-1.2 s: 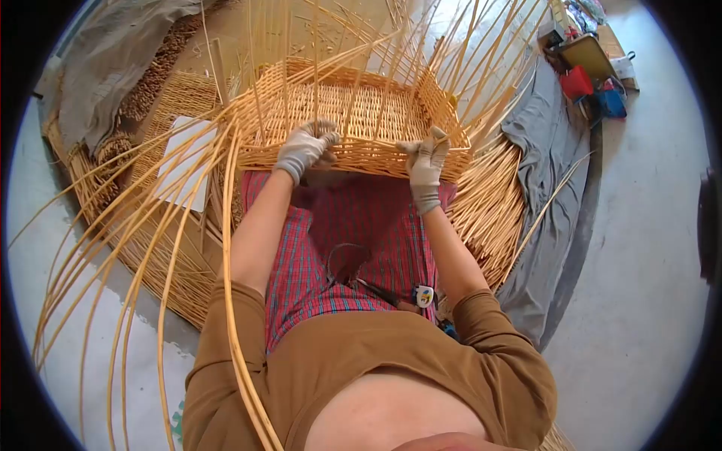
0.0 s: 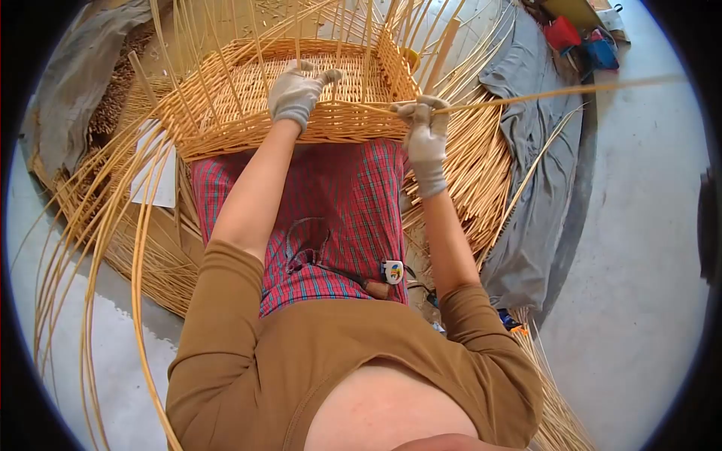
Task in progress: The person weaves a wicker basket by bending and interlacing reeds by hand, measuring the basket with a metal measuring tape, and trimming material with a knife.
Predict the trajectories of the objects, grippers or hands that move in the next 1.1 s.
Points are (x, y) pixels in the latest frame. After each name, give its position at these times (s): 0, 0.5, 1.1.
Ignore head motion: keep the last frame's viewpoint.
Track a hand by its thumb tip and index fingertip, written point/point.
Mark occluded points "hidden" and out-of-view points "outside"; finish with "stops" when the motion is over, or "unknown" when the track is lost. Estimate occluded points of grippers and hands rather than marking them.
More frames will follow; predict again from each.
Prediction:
long weaving reed: (519, 98) (370, 29) hidden
left hand: (338, 74)/(307, 72) (372, 90)/(364, 90) (225, 171)/(218, 158)
right hand: (416, 102)/(419, 99) (393, 34)/(393, 20) (411, 78)/(416, 84)

